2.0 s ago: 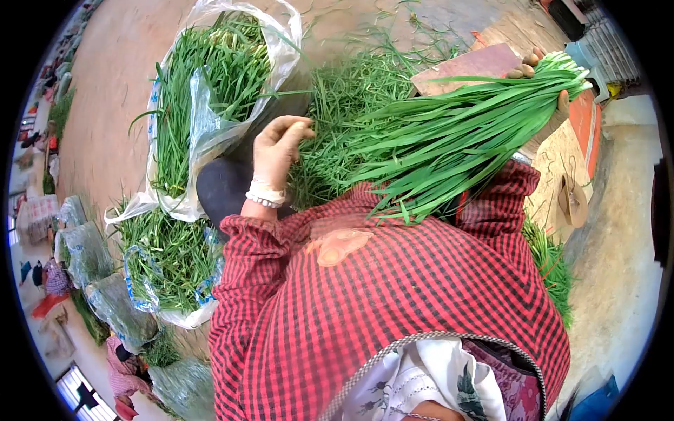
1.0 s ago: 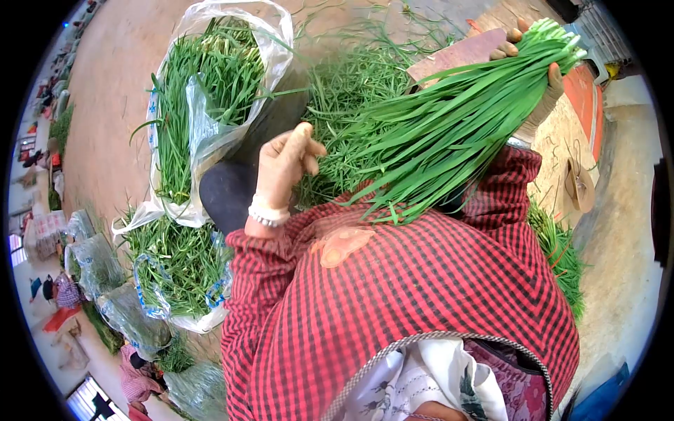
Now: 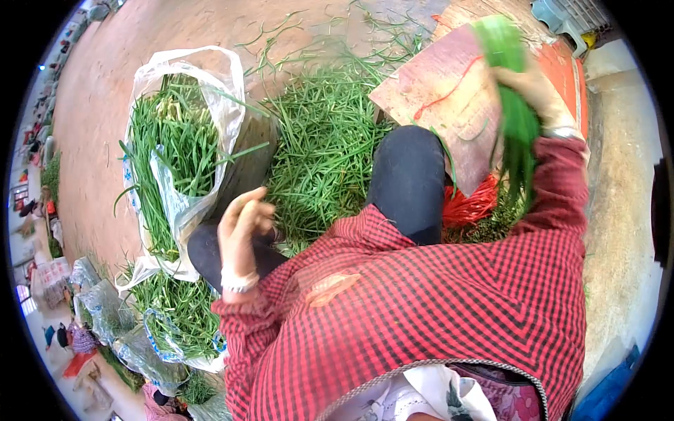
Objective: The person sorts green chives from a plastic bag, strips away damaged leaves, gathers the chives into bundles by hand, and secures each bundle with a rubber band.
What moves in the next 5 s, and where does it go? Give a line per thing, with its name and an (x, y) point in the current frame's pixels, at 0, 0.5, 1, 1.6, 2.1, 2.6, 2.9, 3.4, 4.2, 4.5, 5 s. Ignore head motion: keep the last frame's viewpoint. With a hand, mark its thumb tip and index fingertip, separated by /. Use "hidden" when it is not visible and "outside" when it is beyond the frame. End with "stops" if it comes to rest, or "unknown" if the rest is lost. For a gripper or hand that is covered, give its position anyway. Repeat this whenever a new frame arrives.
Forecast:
bunch of trimmed green chives: (516, 111) (424, 116) hidden hidden hidden hidden hidden hidden hidden hidden (380, 124)
bunch of leafy green chives with pale stems: hidden hidden hidden (152, 214) (160, 216) (162, 216) (170, 225) (150, 233) (120, 199) (120, 208) hidden
left hand: (253, 204)/(260, 193) (182, 277)/(185, 267) (169, 267)/(158, 266) (173, 260)/(167, 259) (175, 265)/(169, 261) (174, 264)/(172, 261) (172, 266)/(168, 262) (158, 287)/(152, 291) (169, 266)/(161, 266) (134, 261)/(114, 256) unknown
right hand: (496, 70)/(500, 45) (429, 82)/(438, 53) (142, 202)/(123, 198) (157, 252)/(150, 226) (179, 255)/(161, 235) (169, 254)/(160, 225) (176, 257)/(168, 233) (137, 252)/(127, 224) (99, 228)/(102, 216) (98, 235)/(99, 224) unknown

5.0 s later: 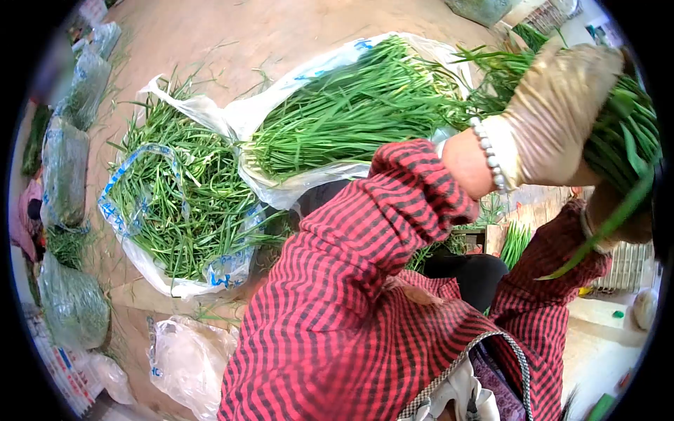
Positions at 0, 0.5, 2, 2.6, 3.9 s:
bunch of leafy green chives with pale stems: (590, 116) (491, 238) (471, 205) (446, 238) (425, 231)
left hand: (605, 182)/(609, 65) (501, 201)/(508, 212) (476, 245)/(478, 248) (439, 215)/(445, 237) (414, 292)/(421, 248)
right hand: (647, 201)/(646, 152) (484, 274)/(511, 232) (503, 199)/(492, 182) (432, 246)/(433, 235) (483, 192)/(476, 190)

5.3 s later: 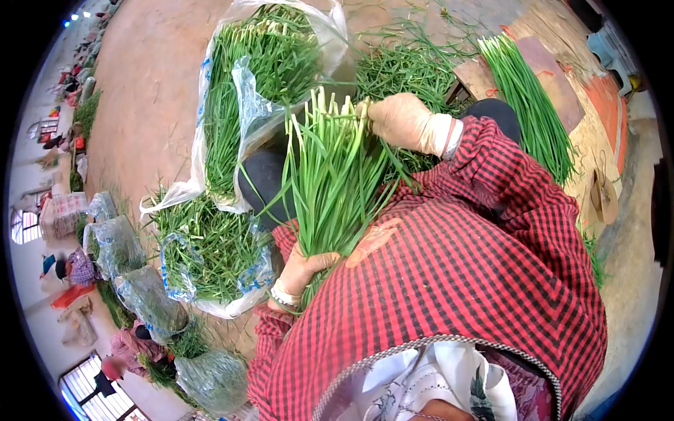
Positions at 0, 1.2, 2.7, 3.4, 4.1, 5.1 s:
bunch of leafy green chives with pale stems: (329, 189) (308, 185) (336, 189) (336, 186) (333, 180) (340, 173)
left hand: (338, 257)/(337, 230) (317, 257)/(327, 236) (332, 267)/(330, 232) (331, 262)/(331, 233) (331, 253)/(328, 227) (338, 255)/(333, 222)
right hand: (377, 125)/(369, 117) (413, 78)/(412, 65) (356, 98)/(352, 103) (388, 103)/(381, 103) (563, 30)/(564, 26) (371, 85)/(364, 98)

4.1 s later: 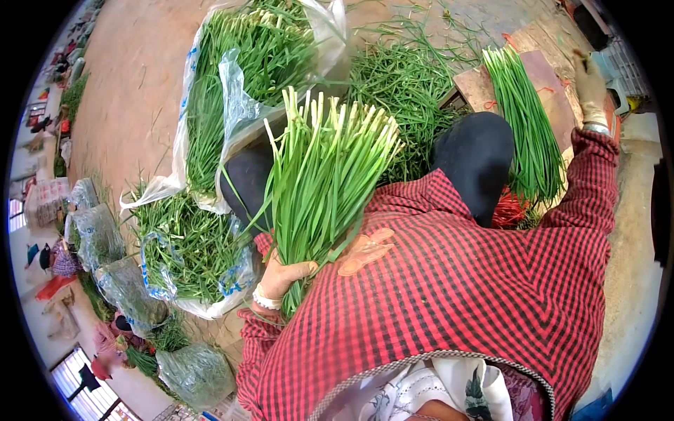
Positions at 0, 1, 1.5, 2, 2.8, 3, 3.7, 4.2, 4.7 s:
bunch of leafy green chives with pale stems: (319, 189) (328, 186) (319, 192) (316, 188) (310, 186) (324, 185) (313, 195) (318, 207) (305, 206)
left hand: (314, 266)/(312, 238) (322, 269)/(318, 234) (316, 265)/(317, 238) (310, 262)/(308, 238) (300, 259)/(297, 232) (307, 254)/(305, 226) (284, 257)/(282, 218) (286, 266)/(284, 228) (269, 266)/(273, 229)
right hand: (574, 54)/(576, 50) (368, 93)/(359, 106) (362, 129)/(351, 110) (396, 80)/(388, 92) (420, 86)/(411, 82) (358, 153)/(361, 130) (348, 155)/(347, 118) (407, 120)/(404, 113) (383, 156)/(384, 151)

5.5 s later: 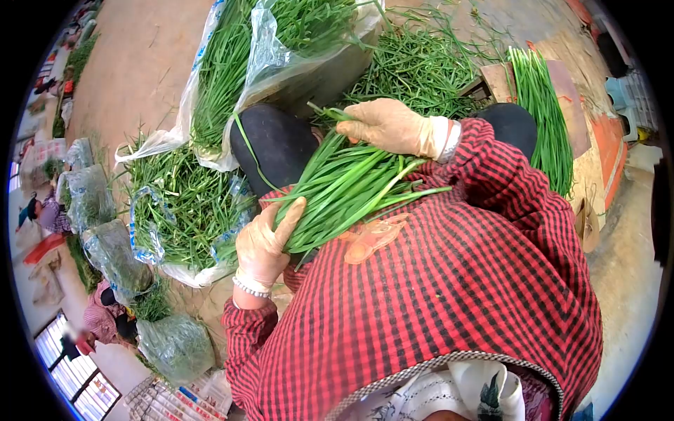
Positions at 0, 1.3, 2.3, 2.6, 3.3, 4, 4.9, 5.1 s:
bunch of leafy green chives with pale stems: (342, 189) (341, 185) (340, 180) (346, 171) (340, 187) (346, 185) (342, 155) (332, 161)
left hand: (282, 240)/(301, 200) (294, 239)/(297, 205) (297, 239)/(308, 199) (307, 232)/(312, 193) (290, 241)/(308, 204) (299, 238)/(295, 198) (326, 235)/(331, 221) (320, 240)/(321, 223)
right hand: (338, 132)/(352, 134) (409, 88)/(405, 95) (369, 136)/(368, 119) (376, 117)/(369, 104) (358, 123)/(357, 119) (388, 100)/(389, 103) (385, 114)/(398, 96) (377, 102)/(391, 88)

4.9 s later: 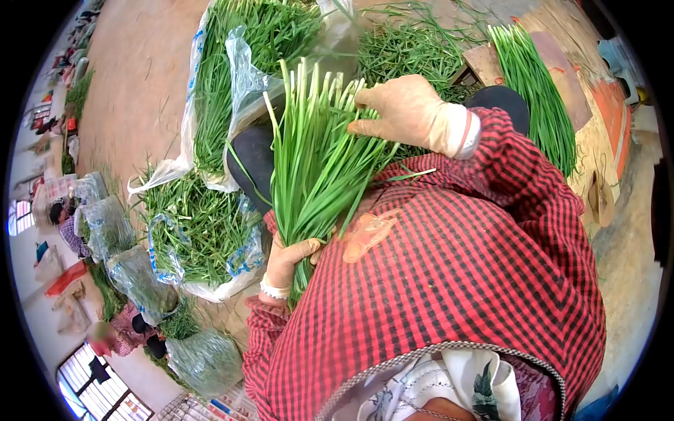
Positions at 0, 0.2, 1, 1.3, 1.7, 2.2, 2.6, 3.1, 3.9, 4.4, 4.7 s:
bunch of leafy green chives with pale stems: (321, 168) (313, 175) (317, 168) (316, 168) (326, 164) (320, 164) (285, 136) (294, 143) (286, 153) (290, 149) (300, 151)
left hand: (317, 241)/(322, 228) (314, 246)/(315, 230) (315, 244)/(315, 223) (315, 245)/(312, 227) (321, 247)/(316, 223) (315, 245)/(310, 224) (279, 225)/(296, 212) (283, 228)/(308, 214) (293, 225)/(308, 209) (303, 226)/(310, 208) (303, 230)/(311, 213)
right hand: (353, 124)/(367, 103) (343, 115)/(359, 97) (391, 61)/(388, 31) (370, 90)/(374, 87) (419, 35)/(418, 25) (415, 41)/(410, 37) (408, 82)/(405, 44) (418, 52)/(416, 31) (416, 54)/(411, 35) (368, 105)/(374, 95) (425, 57)/(428, 49)

